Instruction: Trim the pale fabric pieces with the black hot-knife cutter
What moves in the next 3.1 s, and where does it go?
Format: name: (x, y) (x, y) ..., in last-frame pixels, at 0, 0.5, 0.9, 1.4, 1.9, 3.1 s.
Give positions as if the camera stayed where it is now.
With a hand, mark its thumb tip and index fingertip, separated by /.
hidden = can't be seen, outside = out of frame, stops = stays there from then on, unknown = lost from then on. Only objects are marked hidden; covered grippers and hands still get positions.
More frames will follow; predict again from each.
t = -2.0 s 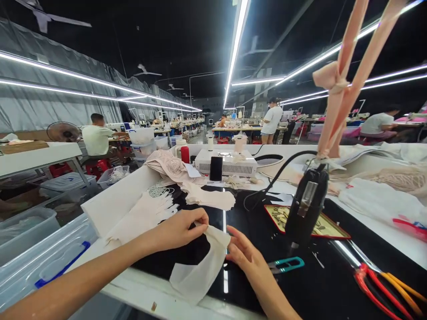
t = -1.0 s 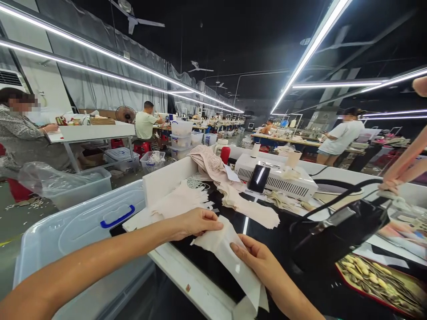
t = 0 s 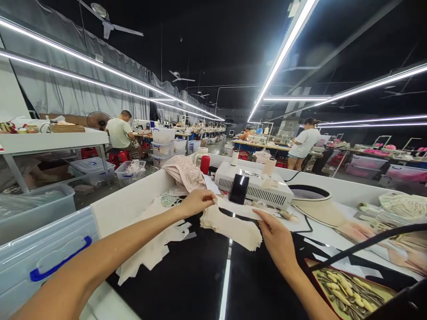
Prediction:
pale curved fabric piece: (235, 208) (229, 223) (227, 224) (227, 224) (225, 226) (223, 227)
left hand: (214, 203)/(216, 204) (200, 214)/(211, 218) (224, 221)/(227, 213) (220, 228)/(222, 214) (221, 229)/(221, 216) (159, 219)/(157, 213)
right hand: (259, 219)/(251, 211) (251, 235)/(239, 227) (235, 231)/(229, 219) (235, 235)/(231, 223) (235, 234)/(232, 224) (238, 239)/(236, 226)

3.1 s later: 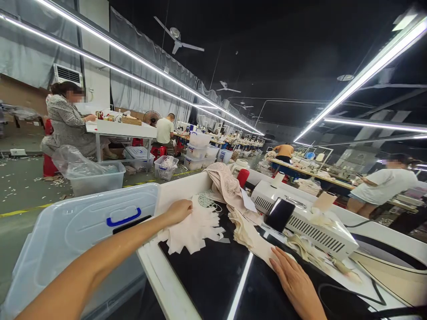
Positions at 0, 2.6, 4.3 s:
pale curved fabric piece: (190, 226) outside outside
left hand: (195, 213)/(193, 207) outside outside
right hand: (272, 264)/(269, 250) outside unknown

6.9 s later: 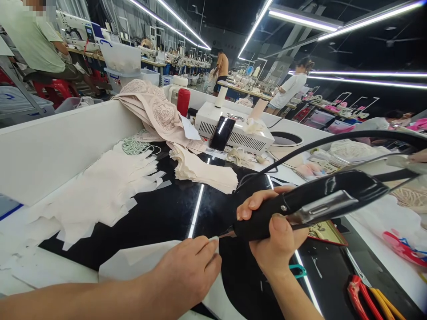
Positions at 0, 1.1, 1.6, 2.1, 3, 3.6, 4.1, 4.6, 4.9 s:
pale curved fabric piece: (163, 258) (164, 256) (163, 257) (164, 255) (169, 244) stops
black hot-knife cutter: (307, 204) (305, 205) (303, 208) (319, 208) (383, 272) (379, 271) (381, 270) (385, 271) (379, 271)
left hand: (211, 259)/(214, 258) (210, 259)/(215, 257) (211, 259)/(216, 255) (207, 254)/(214, 253) (228, 280)/(227, 289) (229, 272)/(224, 283) (226, 272)/(218, 283) (229, 274)/(223, 284) (230, 276)/(223, 284)
right hand: (270, 209)/(275, 194) (269, 209)/(275, 192) (269, 215)/(271, 193) (283, 213)/(287, 194) (329, 277)/(322, 242) (333, 278)/(323, 247) (340, 282)/(326, 252) (340, 282)/(328, 252) (330, 275)/(325, 252)

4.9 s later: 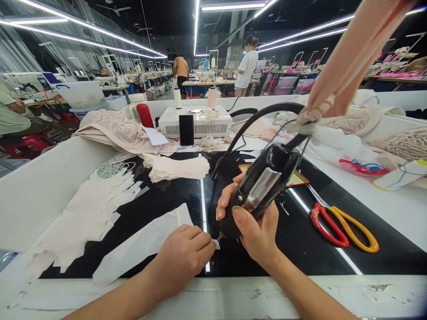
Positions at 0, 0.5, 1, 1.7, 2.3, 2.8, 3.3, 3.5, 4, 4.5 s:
pale curved fabric piece: (153, 237) (153, 237) (153, 236) (155, 238) (156, 238) (154, 239) (153, 238) (153, 238) (153, 238) (178, 226)
black hot-knife cutter: (260, 188) (266, 194) (269, 194) (264, 196) (238, 184) (250, 187) (246, 191) (242, 192) (256, 194) (258, 187)
left hand: (211, 244)/(209, 253) (210, 245)/(211, 252) (196, 243)/(202, 248) (197, 240)/(196, 251) (196, 239)/(196, 250) (194, 239)/(196, 250) (195, 239)/(195, 250) (197, 240)/(196, 250) (195, 240)/(196, 250) (186, 237)/(191, 240)
right hand: (230, 203)/(238, 191) (237, 212)/(242, 193) (239, 214)/(243, 192) (237, 211)/(241, 187) (212, 199)/(222, 181) (223, 199)/(232, 181) (220, 207)/(227, 186) (216, 210)/(223, 188) (227, 211)/(235, 188) (231, 200)/(238, 182)

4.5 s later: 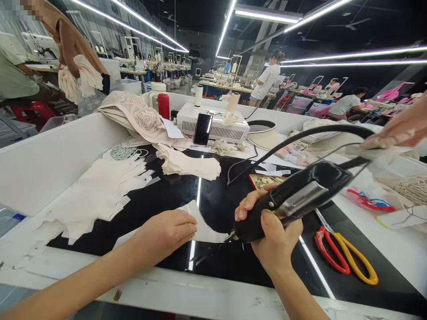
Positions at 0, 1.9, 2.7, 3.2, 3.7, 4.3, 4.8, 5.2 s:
pale curved fabric piece: (187, 220) (183, 254) (175, 257) (174, 257) (174, 258) (173, 259) (174, 260) (175, 251)
black hot-knife cutter: (291, 200) (252, 186) (260, 180) (258, 181) (261, 187) (259, 189) (263, 193) (270, 187)
left hand: (195, 233)/(197, 237) (203, 244)/(207, 230) (198, 245)/(199, 232) (198, 245)/(200, 232) (198, 246)/(200, 231) (197, 248)/(203, 231) (198, 244)/(201, 226) (175, 238)/(189, 242)
right hand: (260, 207)/(265, 191) (223, 194)/(232, 182) (234, 186)/(243, 178) (231, 188)/(240, 181) (231, 196)/(240, 185) (230, 199)/(237, 191) (232, 203)/(240, 188) (238, 197)/(243, 181)

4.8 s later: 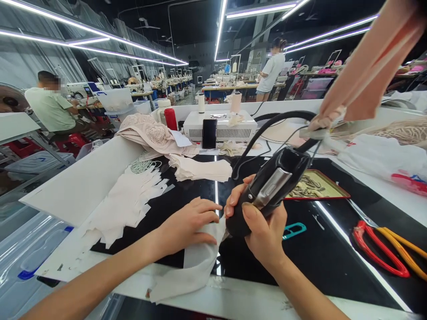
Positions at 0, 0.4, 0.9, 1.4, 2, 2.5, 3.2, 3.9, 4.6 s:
pale curved fabric piece: (196, 261) (196, 253) (192, 252) (192, 257) (196, 255) (195, 255) (193, 256) (194, 259) (197, 254)
black hot-knife cutter: (269, 187) (275, 181) (278, 189) (283, 194) (234, 164) (236, 166) (253, 170) (249, 176) (283, 180)
left hand: (217, 246)/(219, 228) (195, 241)/(208, 244) (201, 221)/(213, 224) (203, 228)/(211, 228) (202, 228)/(211, 226) (202, 229)/(211, 228) (201, 228)/(208, 230) (205, 237)/(213, 238) (204, 237)/(215, 239)
right hand: (239, 200)/(247, 185) (244, 193)/(249, 178) (246, 201)/(250, 186) (256, 205)/(258, 187) (215, 173)/(223, 164) (216, 176)/(223, 167) (228, 181)/(236, 169) (224, 186)/(233, 178) (251, 192)/(259, 179)

